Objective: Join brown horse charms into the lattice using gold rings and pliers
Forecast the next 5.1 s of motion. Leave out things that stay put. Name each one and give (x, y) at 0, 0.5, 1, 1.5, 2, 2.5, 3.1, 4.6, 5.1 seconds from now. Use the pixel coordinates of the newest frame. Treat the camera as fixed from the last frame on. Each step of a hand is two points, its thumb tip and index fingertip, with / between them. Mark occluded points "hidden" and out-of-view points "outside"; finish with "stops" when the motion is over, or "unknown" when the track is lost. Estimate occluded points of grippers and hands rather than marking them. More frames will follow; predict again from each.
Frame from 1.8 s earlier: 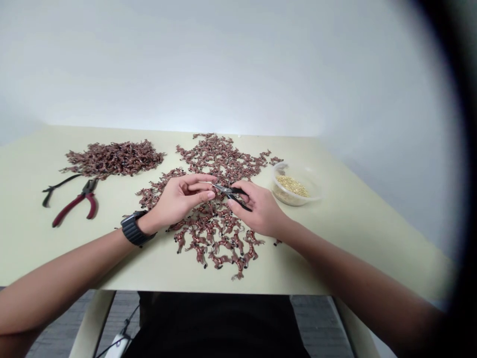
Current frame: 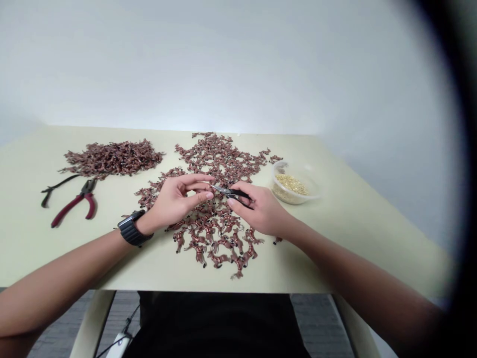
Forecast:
black-handled pliers: (231, 193) (232, 193) (232, 193) (229, 190) (238, 185) (231, 194) (232, 192) (238, 186) (235, 192)
left hand: (213, 196)/(214, 179) (212, 196)/(215, 179) (214, 197)/(214, 178) (213, 192)/(207, 168) (212, 191)/(206, 196) (210, 194)/(205, 197) (208, 192)/(202, 196) (212, 189)/(213, 181) (214, 193)/(217, 196)
right hand: (230, 202)/(232, 203) (230, 202)/(232, 202) (230, 199)/(233, 206) (232, 193)/(233, 206) (234, 193)/(238, 192) (228, 202)/(233, 200) (230, 200)/(236, 204) (236, 193)/(238, 198) (234, 201)/(236, 197)

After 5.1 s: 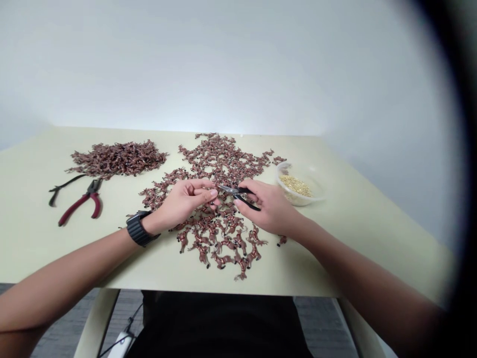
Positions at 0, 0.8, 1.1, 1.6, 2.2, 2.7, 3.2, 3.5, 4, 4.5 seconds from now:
left hand: (218, 193)/(220, 197) (219, 194)/(220, 198) (217, 197)/(219, 185) (217, 191)/(220, 194) (217, 195)/(221, 194) (214, 199)/(219, 183) (217, 191)/(219, 194) (217, 193)/(219, 195) (218, 197)/(216, 186) (216, 194)/(215, 181)
right hand: (237, 202)/(240, 198) (238, 203)/(240, 199) (237, 198)/(241, 207) (235, 200)/(240, 199) (236, 203)/(241, 201) (237, 192)/(238, 211) (235, 200)/(238, 196) (235, 202)/(237, 199) (233, 196)/(235, 207) (237, 191)/(237, 200)

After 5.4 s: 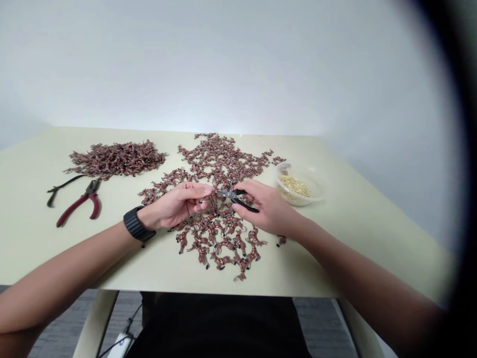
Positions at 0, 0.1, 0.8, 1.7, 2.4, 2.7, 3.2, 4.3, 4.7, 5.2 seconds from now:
black-handled pliers: (235, 196) (235, 196) (227, 192) (243, 193) (246, 198) stops
brown horse charm: (213, 200) (213, 200) (213, 188) hidden hidden hidden hidden hidden hidden hidden
brown horse charm: hidden hidden hidden hidden (207, 192) (202, 178) (205, 182) (206, 184) (207, 185) (220, 198)
left hand: (210, 193)/(213, 194) (208, 191)/(214, 192) (219, 193)/(217, 182) (139, 146)/(125, 134) (208, 196)/(214, 194) (203, 181)/(206, 182) (205, 183)/(209, 180) (207, 184)/(210, 186) (208, 186)/(210, 187) (220, 191)/(219, 196)
right hand: (237, 206)/(233, 197) (235, 208)/(233, 198) (229, 199)/(226, 204) (239, 198)/(242, 190) (267, 170)/(257, 166) (282, 182)/(284, 186) (289, 179)/(280, 176) (286, 174)/(281, 174) (284, 176)/(282, 177) (252, 185)/(249, 189)

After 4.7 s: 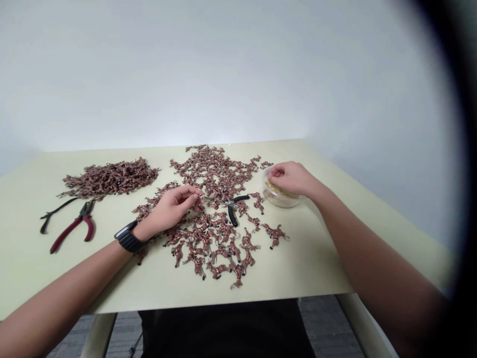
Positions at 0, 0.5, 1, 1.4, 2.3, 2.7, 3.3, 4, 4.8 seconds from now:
brown horse charm: (199, 196) (211, 208) (217, 213) (216, 213) (216, 211) (218, 209) (218, 214) (217, 214) (218, 208)
left hand: (200, 197)/(202, 198) (211, 201)/(211, 206) (223, 216)/(223, 214) (221, 218)/(220, 215) (218, 220)/(218, 211) (215, 215)/(220, 205) (219, 219)/(218, 213) (216, 210)/(224, 213) (215, 217)/(217, 211)
right hand: (273, 180)/(271, 181) (240, 193)/(239, 196) (224, 212)/(224, 214) (224, 213)/(223, 215) (223, 213)/(222, 216) (225, 209)/(224, 211) (221, 210)/(222, 214) (225, 209)/(218, 205) (227, 204)/(224, 202)

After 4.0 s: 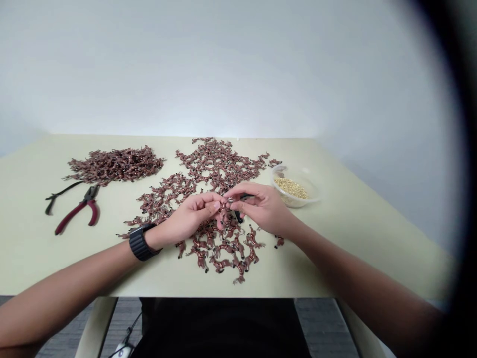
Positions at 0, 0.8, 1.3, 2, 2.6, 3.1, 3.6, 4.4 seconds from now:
brown horse charm: (224, 208) (224, 202) (217, 197) stops
left hand: (223, 204)/(230, 208) (220, 211)/(222, 205) (216, 205)/(214, 206) (216, 202)/(214, 207) stops
right hand: (232, 204)/(225, 199) (235, 199)/(231, 196) (283, 187)/(285, 190) (280, 179)/(285, 181) (280, 182)/(282, 185) (280, 183)/(283, 186) (278, 181)/(283, 185) (280, 185)/(283, 186)

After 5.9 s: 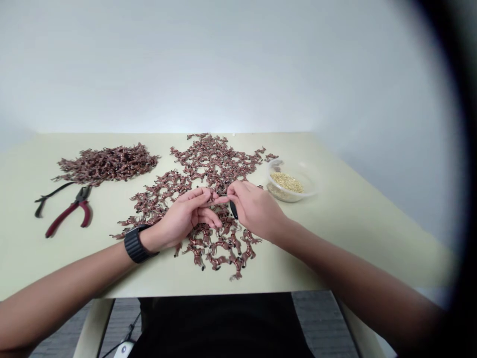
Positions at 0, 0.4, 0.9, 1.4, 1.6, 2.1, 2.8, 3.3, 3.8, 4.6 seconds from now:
left hand: (212, 193)/(211, 200) (212, 193)/(212, 201) (213, 193)/(212, 201) (213, 196)/(213, 201) (213, 195)/(212, 202) (209, 192)/(212, 198) (208, 192)/(210, 198) (208, 191)/(211, 198) (219, 202)/(219, 208) (216, 202)/(227, 199)
right hand: (238, 197)/(233, 200) (235, 198)/(232, 201) (230, 197)/(234, 206) (232, 197)/(236, 205) (232, 196)/(236, 205) (232, 196)/(231, 200) (230, 198)/(229, 199) (231, 198)/(229, 200) (228, 203)/(225, 203) (228, 205)/(225, 206)

